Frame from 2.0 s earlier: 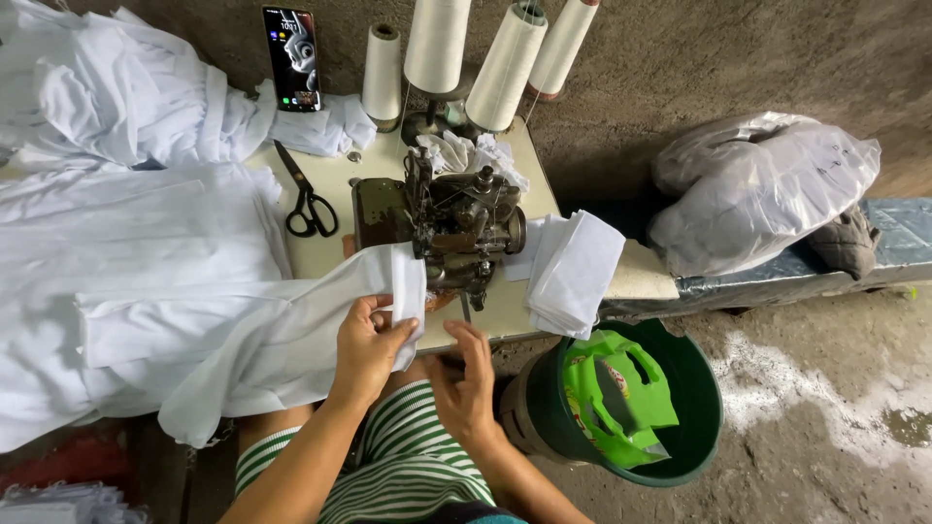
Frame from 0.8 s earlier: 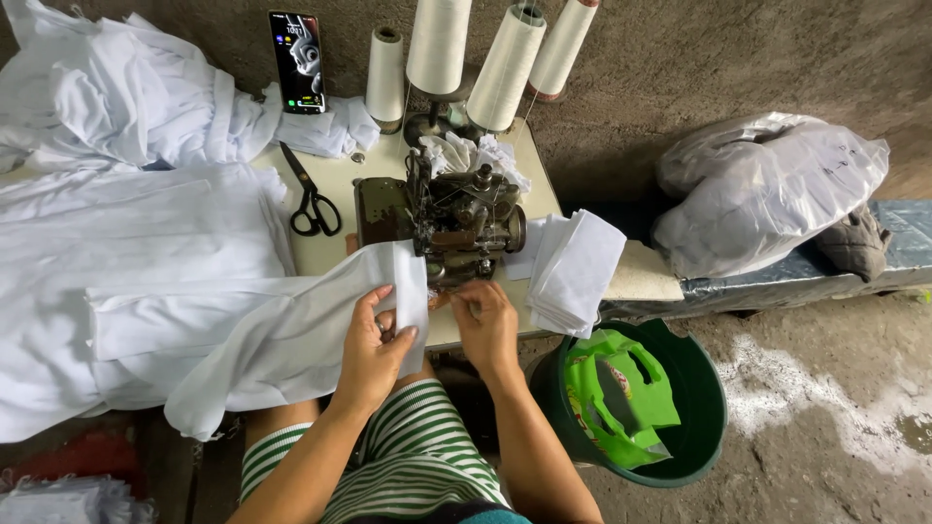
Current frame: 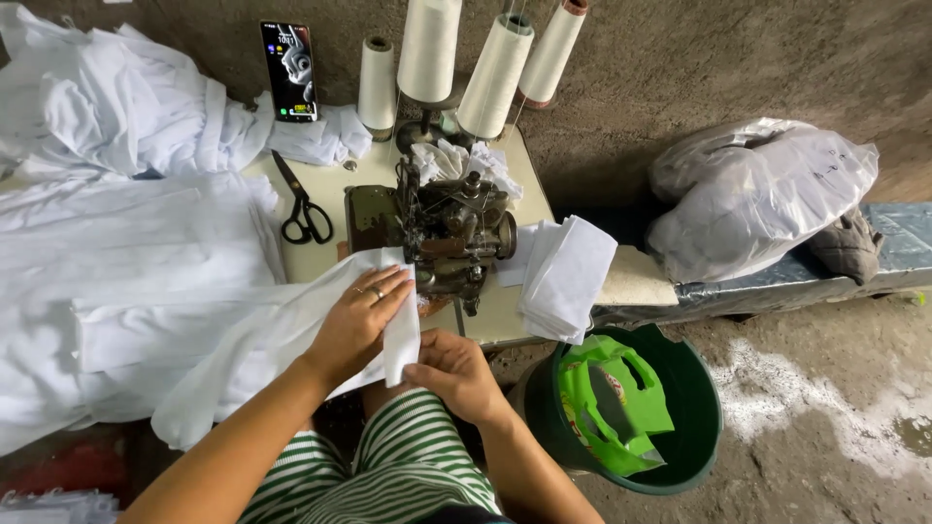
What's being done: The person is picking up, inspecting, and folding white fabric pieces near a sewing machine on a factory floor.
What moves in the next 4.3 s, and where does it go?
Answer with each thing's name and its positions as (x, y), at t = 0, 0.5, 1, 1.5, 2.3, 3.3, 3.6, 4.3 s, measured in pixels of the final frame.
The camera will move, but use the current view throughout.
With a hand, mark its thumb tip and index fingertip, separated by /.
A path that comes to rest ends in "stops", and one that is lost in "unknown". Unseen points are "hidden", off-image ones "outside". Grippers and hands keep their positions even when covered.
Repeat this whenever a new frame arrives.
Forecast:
white fabric garment piece: (284, 335) (290, 329) (289, 319) (290, 319) (277, 318) (271, 326) (285, 336) (532, 385)
left hand: (394, 311)/(414, 284) (411, 311)/(420, 289) (412, 315)/(416, 293) (406, 307)/(416, 291) (399, 292)/(403, 288) (376, 243)/(371, 218) (348, 283)/(333, 269) (252, 353)/(243, 316)
right hand: (402, 369)/(400, 354) (434, 301)/(420, 292) (430, 289)/(414, 272) (427, 289)/(414, 281) (422, 306)/(406, 303) (400, 359)/(398, 330) (387, 333)/(376, 325) (636, 336)/(611, 355)

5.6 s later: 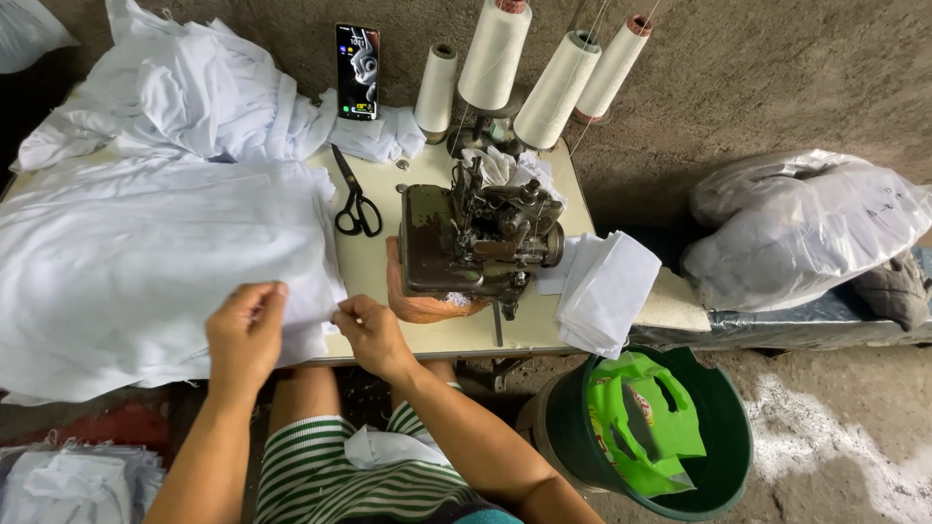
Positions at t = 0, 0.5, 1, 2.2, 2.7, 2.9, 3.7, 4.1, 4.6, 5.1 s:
white fabric garment piece: (189, 277) (220, 318) (245, 295) (380, 340) (420, 322) (410, 323) (357, 361) (337, 304) (314, 295) (314, 295)
left hand: (290, 291)/(291, 288) (216, 420)/(221, 403) (160, 66)/(159, 79) (470, 310)/(466, 272) (408, 330)/(379, 293) (394, 360)/(366, 342) (272, 356)/(254, 345) (339, 285)/(347, 249) (501, 339)/(507, 329) (592, 314)/(586, 300)
right hand: (337, 315)/(337, 314) (325, 315)/(281, 295) (369, 381)/(365, 374) (437, 349)/(447, 352) (536, 323)/(536, 316) (440, 346)/(457, 323) (467, 357)/(459, 359) (431, 383)/(442, 374) (596, 318)/(595, 322) (609, 317)/(607, 316)

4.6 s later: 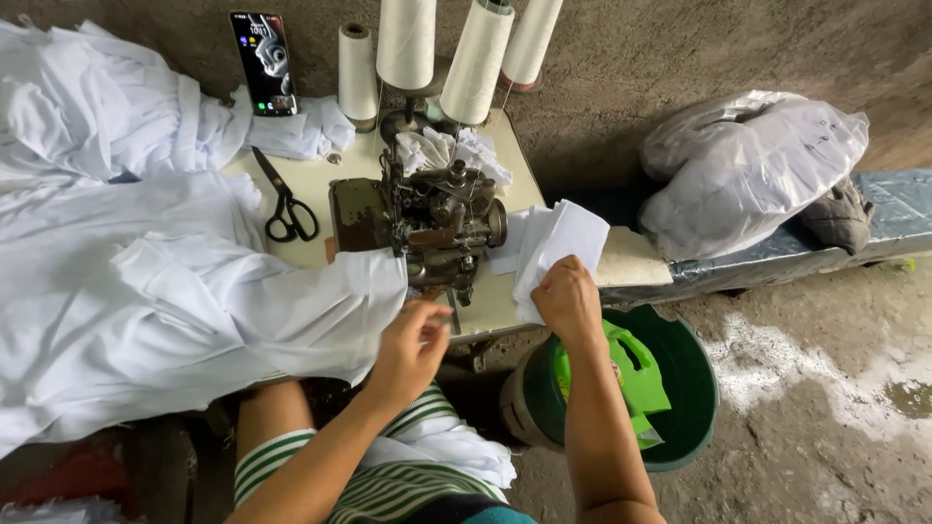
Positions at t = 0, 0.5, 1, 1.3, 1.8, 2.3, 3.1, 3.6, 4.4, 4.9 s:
small white fabric cuff strip: (565, 250) (560, 260) (569, 265) (562, 261) (560, 266) (560, 269) (546, 314) (384, 367) (375, 361) (387, 346)
left hand: (447, 327)/(452, 315) (541, 286)/(534, 273) (554, 286)/(550, 284) (559, 265)/(553, 271) (558, 270)/(548, 278) (543, 275)/(538, 279) (552, 361)/(540, 312) (376, 349)/(377, 368) (394, 349)/(380, 364) (362, 278)/(362, 276)
right hand: (545, 290)/(546, 293) (557, 287)/(555, 286) (599, 270)/(608, 261) (571, 273)/(572, 262) (568, 277)/(567, 261) (554, 276)/(554, 273) (536, 326)/(527, 337) (408, 325)/(405, 327) (396, 389)/(380, 338) (409, 403)/(406, 392)

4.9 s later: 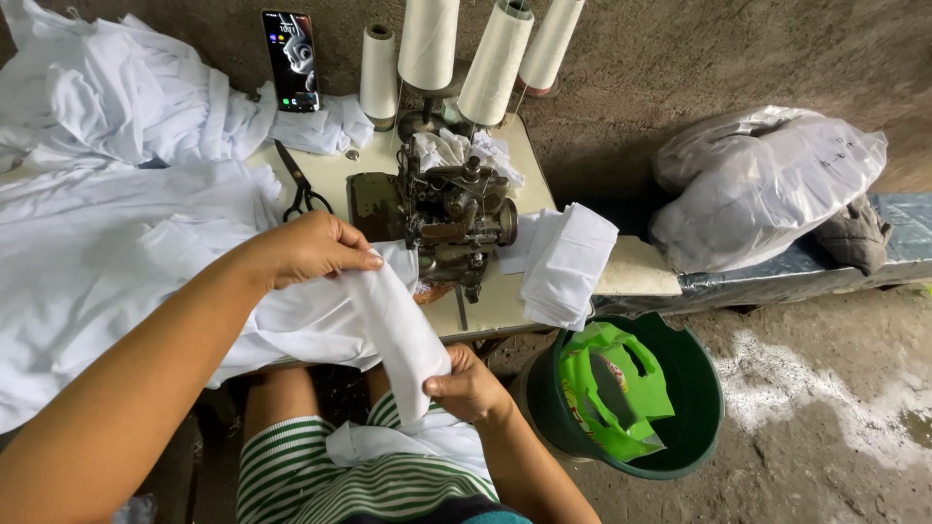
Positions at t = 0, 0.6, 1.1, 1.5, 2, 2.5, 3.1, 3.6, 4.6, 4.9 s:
white fabric garment piece: (277, 306) (277, 306) (277, 306) (277, 306) (277, 306) (265, 275) (277, 266) (282, 267) (279, 250) (273, 249)
small white fabric cuff strip: (398, 332) (412, 314) (409, 308) (400, 320) (402, 326) (409, 341) (406, 301) (406, 291) (411, 269) (407, 261)
left hand: (378, 265)/(377, 263) (397, 260)/(401, 247) (411, 243)/(409, 234) (399, 252)/(389, 242) (400, 255)/(390, 243) (436, 288)/(417, 247) (400, 280)/(413, 261) (407, 278)/(421, 258) (406, 278)/(425, 261) (405, 286)/(418, 265)
right hand: (417, 387)/(414, 377) (418, 381)/(446, 395) (426, 379)/(421, 380) (409, 389)/(412, 398) (412, 393)/(419, 406) (416, 373)/(416, 372) (426, 294)/(410, 284) (427, 289)/(413, 275) stops

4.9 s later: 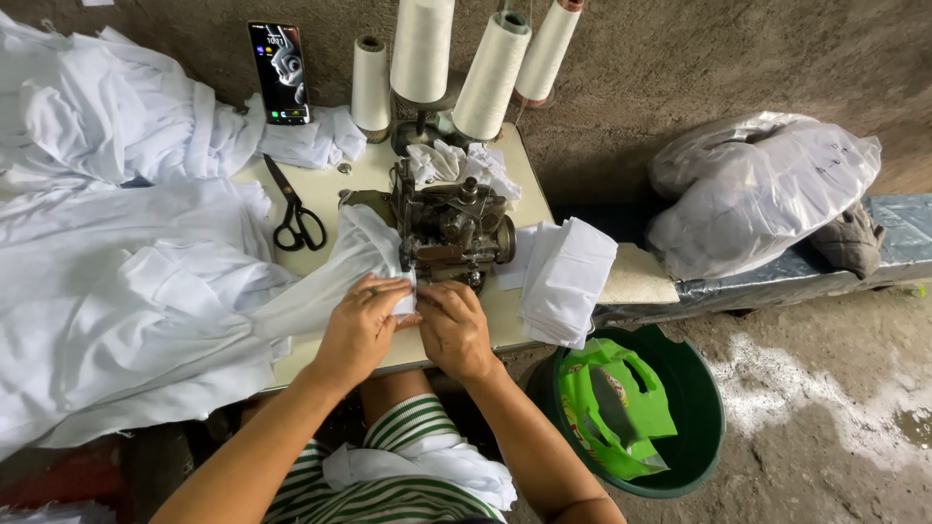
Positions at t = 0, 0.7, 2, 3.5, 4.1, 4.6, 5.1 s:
white fabric garment piece: (255, 303) (249, 302) (216, 324) (252, 389) (129, 393) (318, 346) (210, 347)
small white fabric cuff strip: (400, 284) (384, 249) hidden hidden hidden hidden hidden
left hand: (400, 309)/(412, 287) (400, 290)/(404, 286) (440, 294)/(436, 292) (100, 405)/(112, 413) outside (398, 275)/(395, 249) (424, 335)/(404, 286)
right hand: (427, 308)/(413, 303) (439, 315)/(425, 308) (393, 354)/(386, 347) (281, 379)/(282, 368) (269, 455)/(258, 368) (353, 361)/(352, 356) (392, 414)/(378, 398)

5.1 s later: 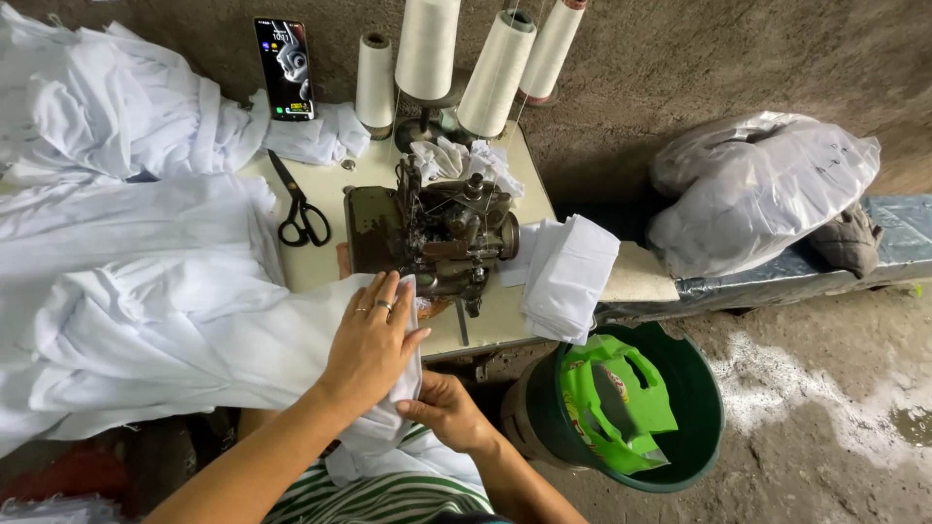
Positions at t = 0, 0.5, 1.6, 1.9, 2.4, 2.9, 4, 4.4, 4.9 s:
white fabric garment piece: (218, 338) (242, 329) (238, 348) stops
small white fabric cuff strip: hidden hidden (579, 269) (578, 273) (590, 300) (436, 385) (394, 331) (397, 327) (402, 337)
left hand: (429, 328)/(410, 280) (447, 312)/(421, 263) (510, 337)/(511, 318) (533, 325)/(543, 299) (544, 348)/(532, 294) (449, 358)/(448, 350) (371, 276)/(371, 265) (373, 259)/(378, 252) (406, 262)/(399, 244)
right hand: (398, 405)/(384, 389) (425, 376)/(422, 368) (557, 305)/(556, 305) (567, 303)/(565, 305) (614, 304)/(609, 305) (442, 395)/(429, 298) (422, 401)/(427, 399) (427, 395)/(428, 394) (408, 399)/(406, 406)

